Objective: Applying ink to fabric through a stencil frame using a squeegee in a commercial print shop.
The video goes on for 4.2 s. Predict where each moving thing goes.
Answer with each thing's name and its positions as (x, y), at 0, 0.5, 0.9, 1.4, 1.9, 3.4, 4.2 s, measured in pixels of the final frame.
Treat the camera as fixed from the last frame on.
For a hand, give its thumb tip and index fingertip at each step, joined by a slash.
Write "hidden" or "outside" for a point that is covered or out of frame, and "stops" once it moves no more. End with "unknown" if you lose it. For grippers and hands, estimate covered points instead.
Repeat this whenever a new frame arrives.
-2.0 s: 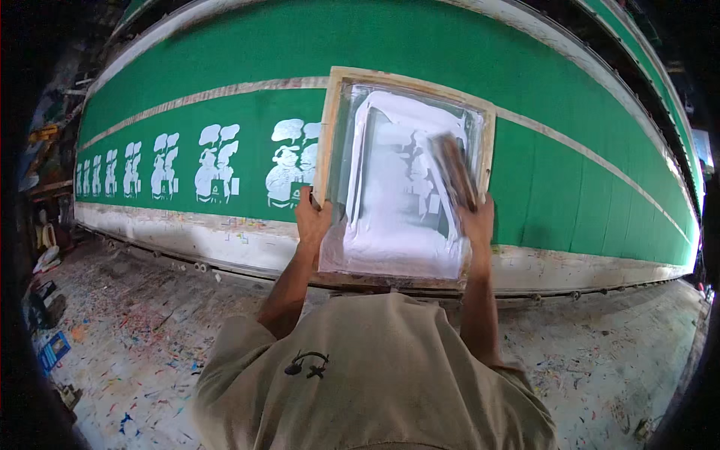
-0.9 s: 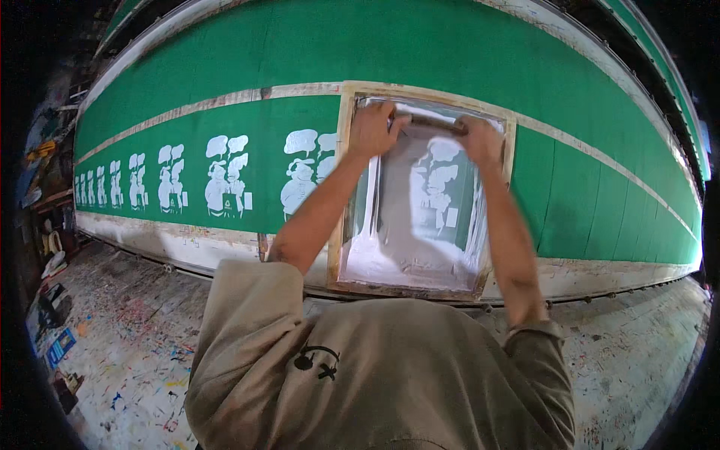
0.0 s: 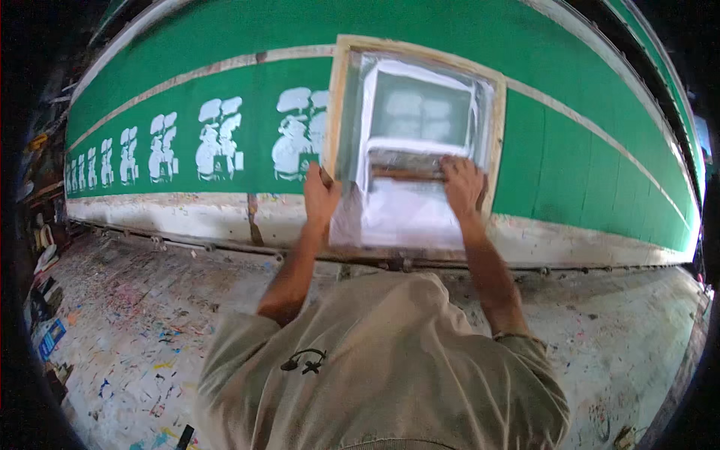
wooden screen printing frame: (414, 148) (450, 146) (492, 160) (497, 165) (497, 165) (554, 178) (559, 182)
wooden squeegee: (419, 170) (518, 172) (546, 189) (514, 105) (491, 220) (577, 206) (549, 235)
left hand: (337, 180)/(324, 172) (379, 162)/(365, 151) (430, 175)/(416, 161) (497, 109)/(489, 99) (468, 223)/(460, 206) (516, 194)/(511, 182) (540, 237)/(537, 225)
right hand: (452, 172)/(445, 162) (514, 193)/(513, 186) (541, 210)/(543, 199) (533, 130)/(534, 122) (513, 220)/(514, 212) (577, 225)/(578, 220) (563, 232)/(563, 226)

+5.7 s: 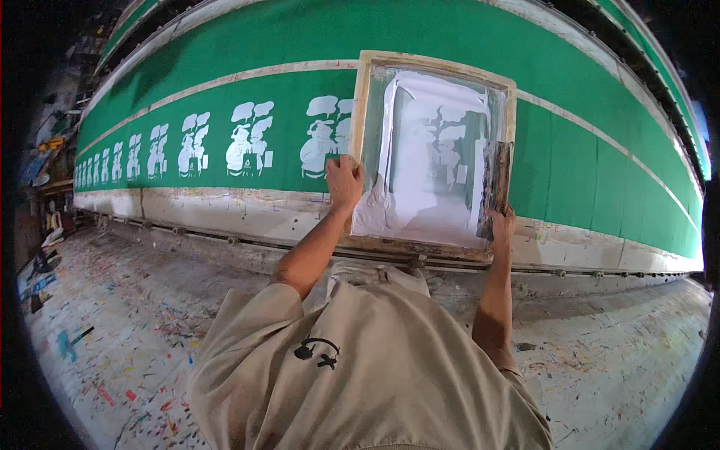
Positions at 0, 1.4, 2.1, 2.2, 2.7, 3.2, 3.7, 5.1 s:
wooden screen printing frame: (431, 154) (430, 151) (510, 157) (515, 167) (519, 164) (519, 164) (513, 166) (576, 184)
wooden squeegee: (497, 189) (432, 181) (557, 182) (560, 193) (517, 170) (494, 229) (509, 224) (574, 183)
left hand: (358, 168)/(346, 159) (358, 185)/(346, 178) (446, 172)/(432, 160) (450, 177)/(438, 166) (501, 163)/(489, 146) (480, 231)/(473, 214) (446, 187)/(435, 180) (565, 179)/(556, 164)
right hand: (489, 207)/(495, 202) (463, 185)/(457, 172) (549, 200)/(550, 195) (553, 211)/(556, 205) (538, 182)/(540, 171) (515, 229)/(515, 217) (527, 225)/(525, 216) (586, 191)/(587, 186)

